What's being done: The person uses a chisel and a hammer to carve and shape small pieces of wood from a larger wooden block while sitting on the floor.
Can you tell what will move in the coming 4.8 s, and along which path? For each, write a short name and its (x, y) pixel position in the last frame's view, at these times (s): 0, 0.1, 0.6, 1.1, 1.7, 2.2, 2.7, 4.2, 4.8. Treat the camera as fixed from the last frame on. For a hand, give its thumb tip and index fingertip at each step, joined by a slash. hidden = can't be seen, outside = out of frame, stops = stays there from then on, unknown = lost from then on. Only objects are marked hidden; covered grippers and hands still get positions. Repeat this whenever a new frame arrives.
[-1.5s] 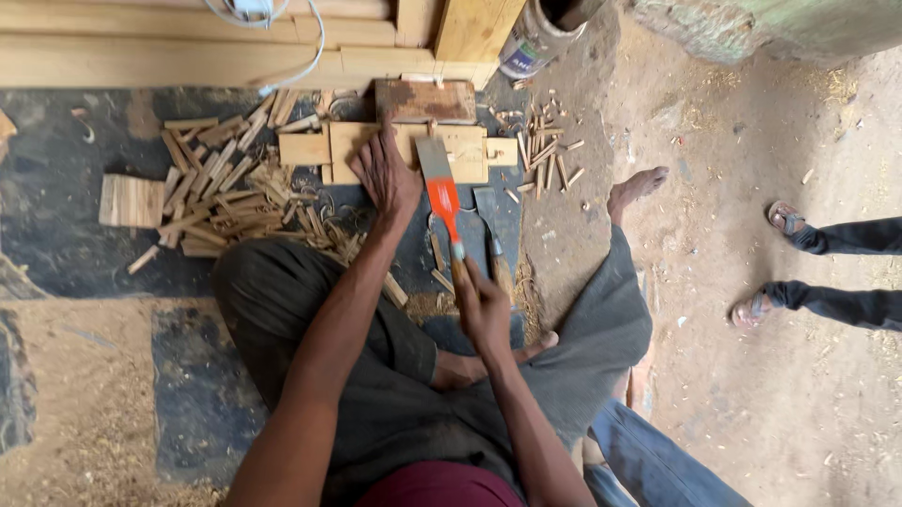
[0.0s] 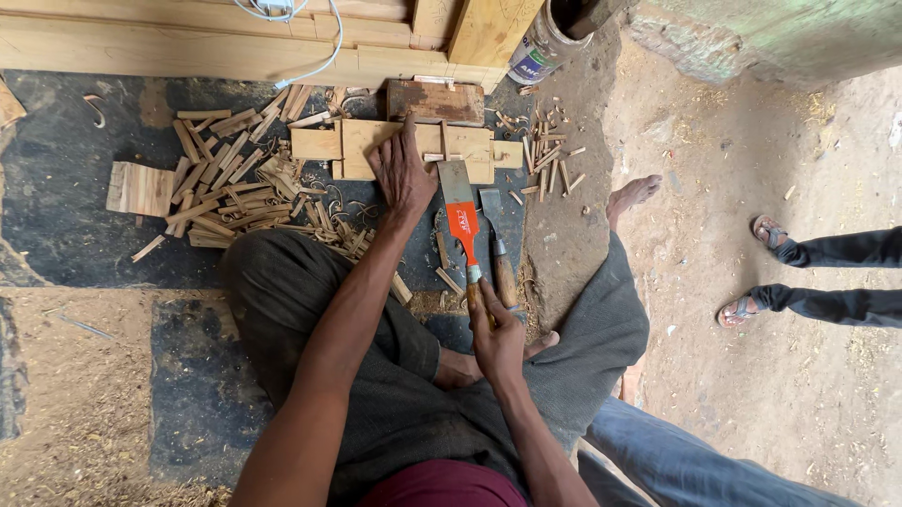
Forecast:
wide orange chisel with wooden handle: (468, 246) (467, 246) (473, 244) (459, 211) (467, 240) (454, 207) (506, 214) (467, 243) (457, 219)
small wooden peg: (444, 139) (445, 140) (444, 140) (443, 139) (443, 138) (443, 115) (441, 131) (443, 141) (438, 129)
left hand: (439, 166)/(404, 111) (439, 167)/(403, 111) (440, 169)/(401, 110) (437, 171)/(398, 114) (433, 167)/(397, 109) (428, 156)/(395, 100) (438, 154)/(448, 130) (436, 163)/(403, 109) (426, 159)/(398, 106)
right hand: (475, 307)/(484, 282) (472, 306)/(481, 283) (483, 302)/(493, 277) (462, 260)/(473, 238) (471, 293)/(478, 271) (456, 259)/(465, 236) (501, 271)/(512, 245) (473, 297)/(479, 274) (465, 264)/(468, 247)

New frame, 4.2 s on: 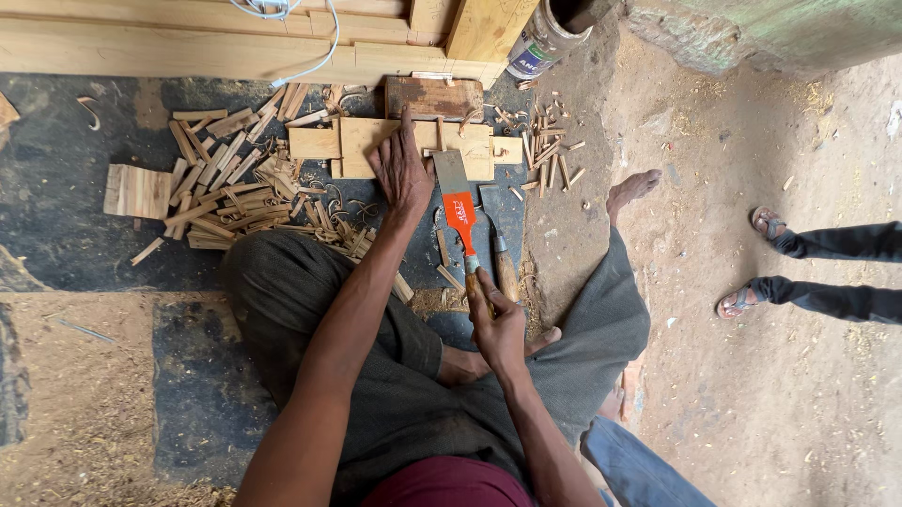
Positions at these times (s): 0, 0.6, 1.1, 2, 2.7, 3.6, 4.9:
wide orange chisel with wooden handle: (467, 239) (456, 216) (453, 210) (490, 232) (460, 215) (450, 233) (452, 207)
small wooden peg: (441, 137) (436, 125) (434, 126) (431, 127) (425, 131) (428, 125) (419, 131)
left hand: (434, 159)/(400, 105) (424, 156)/(395, 102) (405, 148)/(397, 102) (435, 156)/(439, 135) (424, 159)/(411, 119) (405, 149)/(392, 105) (419, 153)/(410, 110)
right hand: (474, 294)/(480, 271) (465, 261)/(468, 244) (464, 261)/(466, 242) (481, 295)/(505, 257) (469, 275)/(477, 249) (459, 283)/(468, 259) (464, 269)/(471, 245)

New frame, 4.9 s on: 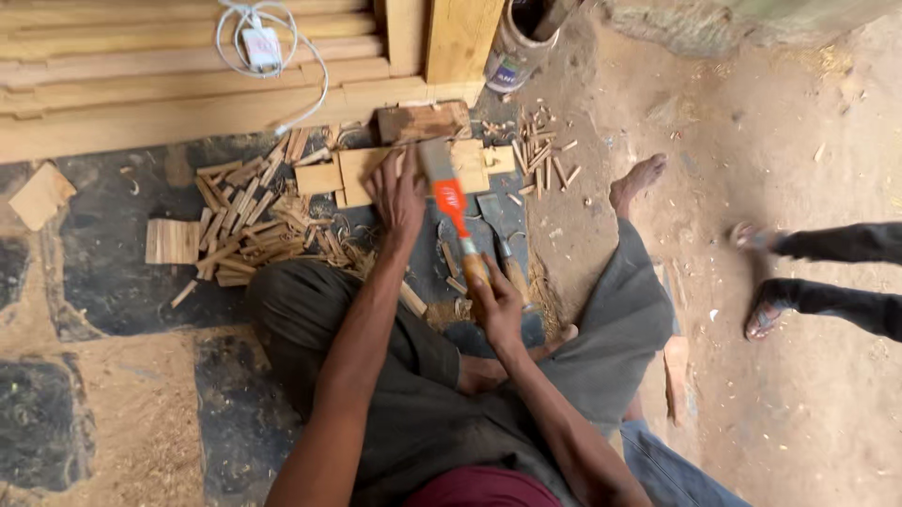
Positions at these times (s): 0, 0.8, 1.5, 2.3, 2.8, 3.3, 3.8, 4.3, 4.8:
small wooden peg: (419, 158) (446, 173) hidden hidden hidden hidden hidden hidden hidden
small wooden peg: hidden hidden hidden hidden hidden hidden hidden (242, 172) (316, 195)
left hand: (422, 178)/(407, 139) (459, 166)/(455, 168) (370, 206)/(369, 203) (221, 225)/(228, 219) (233, 218)/(225, 216) (223, 216)/(216, 211) (246, 196)/(239, 185) (258, 190)/(252, 188) (326, 205)/(324, 194)
right hand: (477, 281)/(482, 257) (455, 284)/(468, 262) (449, 273)/(454, 263) (469, 277)/(470, 268) (468, 280)/(468, 273) (464, 276)/(464, 268) (469, 278)/(469, 277) (467, 281)/(467, 274) (462, 274)/(461, 269)

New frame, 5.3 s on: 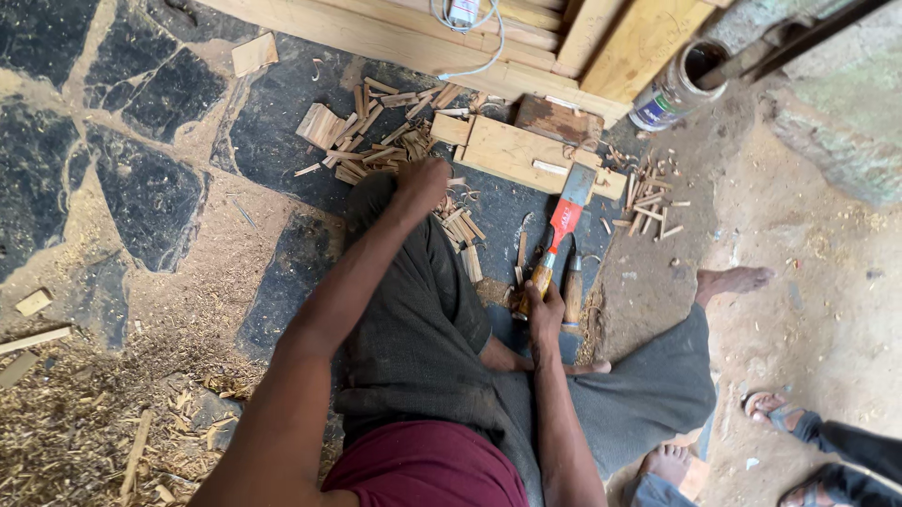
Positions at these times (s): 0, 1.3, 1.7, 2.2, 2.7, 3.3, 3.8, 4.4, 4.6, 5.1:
wide orange chisel with wooden handle: (558, 237) (560, 247) (559, 243) (556, 242) (547, 247) (543, 257) (544, 257) (576, 257) (557, 237) (547, 260)
small wooden peg: hidden hidden (375, 103) (452, 126) (508, 153) (506, 166) (537, 165) (546, 171) (552, 164) (558, 171)
left hand: (443, 184)/(438, 186) (360, 104)/(360, 99) (374, 108)/(372, 107) (452, 131)/(455, 99) (501, 145)/(505, 145) (516, 159)/(519, 152) (530, 181)/(534, 176) (541, 192)/(530, 150) (540, 190)/(530, 142) (543, 193)/(529, 138)
right hand: (530, 282)/(529, 283) (529, 294)/(530, 292) (528, 290)/(528, 290) (526, 288)/(527, 285) (518, 291)/(521, 289) (513, 309)/(529, 302) (516, 308)/(538, 297) (541, 316)/(561, 299) (539, 297)/(562, 277) (538, 314)/(551, 304)

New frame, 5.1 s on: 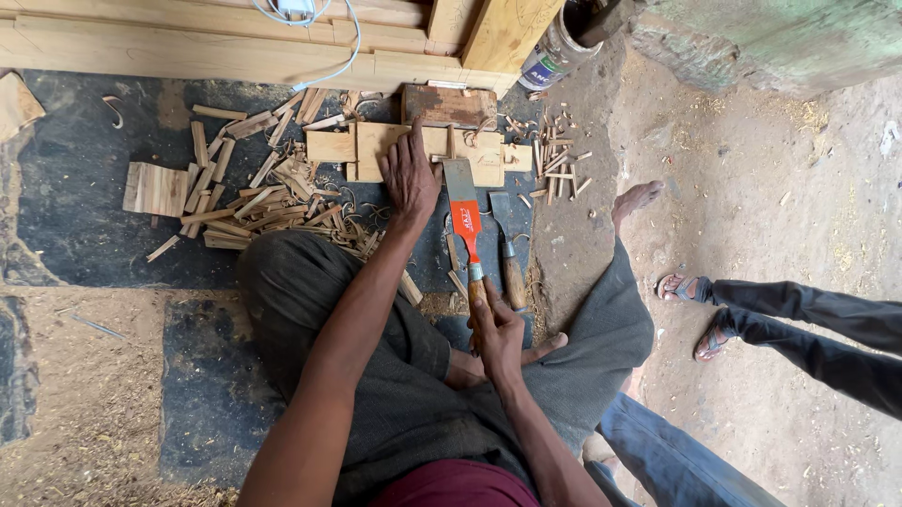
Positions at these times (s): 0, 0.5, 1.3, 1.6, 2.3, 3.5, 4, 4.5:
wide orange chisel with wooden handle: (469, 242) (463, 217) (457, 216) (460, 212) (494, 242) (464, 237) (465, 235) (469, 209)
left hand: (442, 168)/(411, 115) (436, 167)/(407, 113) (419, 160)/(404, 110) (423, 161)/(405, 111) (450, 167)/(449, 149) (430, 166)/(411, 116) (415, 159)/(410, 108) (443, 162)/(412, 112)
right hand: (478, 301)/(486, 283) (474, 276)/(475, 259) (469, 277)/(466, 278) (476, 268)/(478, 246) (494, 294)/(504, 273) (474, 295)/(481, 272) (476, 290)/(481, 266) (479, 266)/(481, 240)

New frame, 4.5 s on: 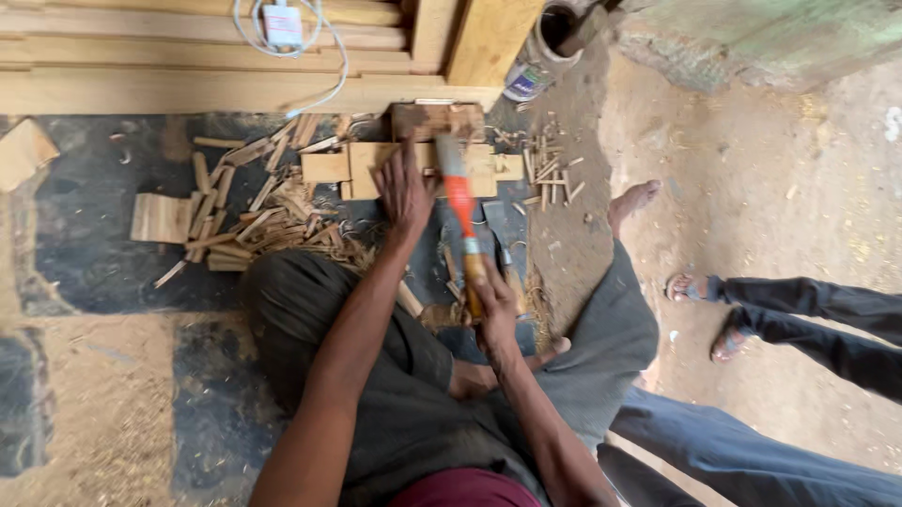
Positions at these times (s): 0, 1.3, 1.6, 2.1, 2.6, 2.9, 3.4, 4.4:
wide orange chisel with wooden handle: (465, 221) (466, 257) (464, 255) (457, 239) (450, 222) (491, 234) (459, 236) (451, 220)
left hand: (438, 177)/(405, 132) (434, 183)/(398, 135) (436, 184)/(400, 138) (420, 180)/(393, 133) (417, 181)/(395, 132) (422, 162)/(440, 143) (426, 147)/(431, 151) (330, 218)/(332, 206)
right hand: (478, 276)/(480, 251) (474, 314)/(483, 287) (473, 312)/(478, 292) (467, 289)/(473, 267) (459, 273)/(466, 251) (490, 294)/(501, 268) (450, 290)/(459, 269) (436, 269)/(441, 258)

